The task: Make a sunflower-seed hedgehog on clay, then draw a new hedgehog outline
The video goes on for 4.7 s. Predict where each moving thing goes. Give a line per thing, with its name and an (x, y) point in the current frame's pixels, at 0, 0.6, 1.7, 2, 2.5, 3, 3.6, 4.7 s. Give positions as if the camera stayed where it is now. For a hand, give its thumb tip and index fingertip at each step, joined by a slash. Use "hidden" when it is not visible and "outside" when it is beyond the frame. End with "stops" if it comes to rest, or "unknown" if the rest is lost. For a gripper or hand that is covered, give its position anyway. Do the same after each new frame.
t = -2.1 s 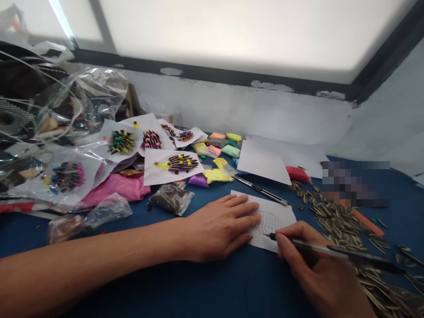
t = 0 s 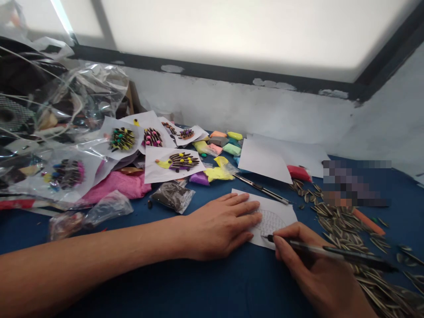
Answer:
black pen: (328, 253) (329, 252) (343, 256) (340, 253) (339, 252) (339, 250) (340, 251) (348, 248)
right hand: (277, 235)/(276, 248) (276, 235)/(276, 248) (286, 234)/(288, 246) (286, 237)/(285, 246) (285, 234)/(286, 248) (285, 234)/(287, 248) (285, 235)/(287, 249) (290, 229)/(291, 243)

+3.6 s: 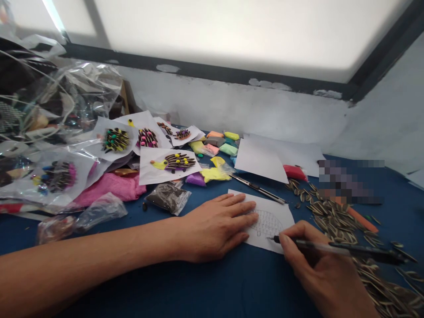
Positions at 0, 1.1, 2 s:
black pen: (335, 249) (342, 246) (319, 239)
paper with hedgehog outline: (263, 221) (264, 221) (268, 245)
left hand: (248, 238)/(260, 220) (247, 239)/(260, 219) (227, 193)/(244, 195)

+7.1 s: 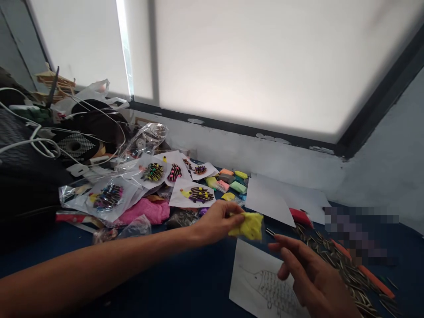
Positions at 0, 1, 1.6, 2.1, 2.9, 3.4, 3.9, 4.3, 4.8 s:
larger bag of yellow clay: (248, 226) (226, 199) stops
smaller bag of yellow clay: (231, 197) (246, 192) (256, 267) (251, 270) (246, 257) (257, 249) (267, 242) (288, 238) (284, 249)
left hand: (249, 216)/(248, 222) (244, 183)/(243, 194) (279, 251)/(273, 256) (274, 257)/(272, 268) (282, 248)/(270, 258) outside outside (295, 257)/(273, 257) (282, 244)/(265, 255)
right hand: (282, 243)/(273, 240) (278, 254)/(270, 256) (280, 250)/(274, 272) (274, 261)/(278, 289) (268, 256)/(271, 284) unknown

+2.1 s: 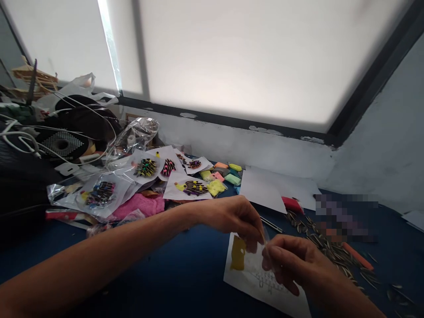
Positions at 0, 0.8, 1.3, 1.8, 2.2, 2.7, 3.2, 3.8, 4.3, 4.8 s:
smaller bag of yellow clay: (241, 251) (237, 240) (248, 232) (258, 226) (276, 220) (273, 230) (272, 231) (264, 232) (263, 235) (268, 227)
left hand: (264, 239)/(262, 248) (271, 230)/(261, 240) (312, 315)/(308, 311) (310, 314)/outside (283, 237)/(263, 239) (272, 227)/(256, 238) (268, 230)/(254, 243) (261, 218)/(260, 225) (259, 223)/(264, 230) (264, 224)/(270, 221)

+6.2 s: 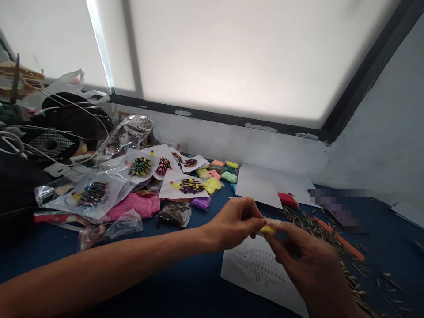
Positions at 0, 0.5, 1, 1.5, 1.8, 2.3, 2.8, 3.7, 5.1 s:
smaller bag of yellow clay: (268, 228) (263, 226) (263, 229) (262, 221) (262, 227) (262, 222) (261, 222) (261, 226) (261, 218)
left hand: (269, 225)/(260, 222) (268, 212)/(263, 225) (275, 233)/(260, 237) (272, 225)/(264, 226) (272, 233)/(265, 241) (274, 223)/(265, 232) (276, 224)/(267, 234) (277, 228)/(262, 238) (272, 231)/(268, 225)
right hand: (265, 235)/(261, 230) (267, 232)/(262, 230) (263, 236)/(259, 234) (268, 230)/(260, 221) (267, 235)/(254, 228) (266, 232)/(257, 217) (266, 232)/(258, 221) (268, 235)/(266, 234) (266, 223)/(270, 230)

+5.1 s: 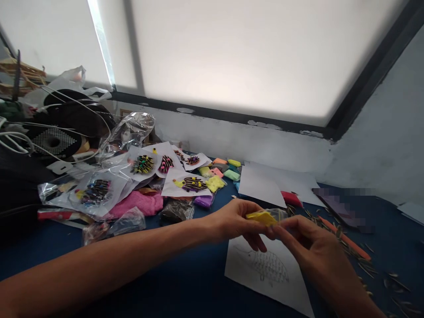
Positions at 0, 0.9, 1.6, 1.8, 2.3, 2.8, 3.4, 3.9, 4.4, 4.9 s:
paper with hedgehog outline: (264, 265) (264, 265) (264, 265) (264, 265) (264, 265) (264, 265) (264, 265) (276, 265) (258, 244) (267, 225)
smaller bag of yellow clay: (266, 217) (268, 216) (252, 240) (249, 243) (236, 171) (227, 177) (218, 183) stops
small piece of yellow clay: hidden hidden hidden hidden hidden (293, 235) (285, 228) (285, 232) (272, 235) (285, 223)
left hand: (278, 230)/(273, 224) (265, 202)/(263, 213) (278, 222)/(271, 232) (276, 239)/(269, 238) (240, 180)/(242, 188) (231, 195)/(232, 200) (242, 226)/(239, 226) (245, 240)/(241, 235) (234, 220)/(239, 216) (243, 211)/(250, 213)
right hand: (272, 223)/(275, 230) (285, 218)/(292, 240) (269, 234)/(282, 260) (264, 240)/(275, 263) (285, 223)/(272, 218) (274, 229)/(280, 250) (279, 227)/(275, 225) (275, 228)/(283, 243) (271, 235)/(263, 232) (281, 225)/(276, 215)

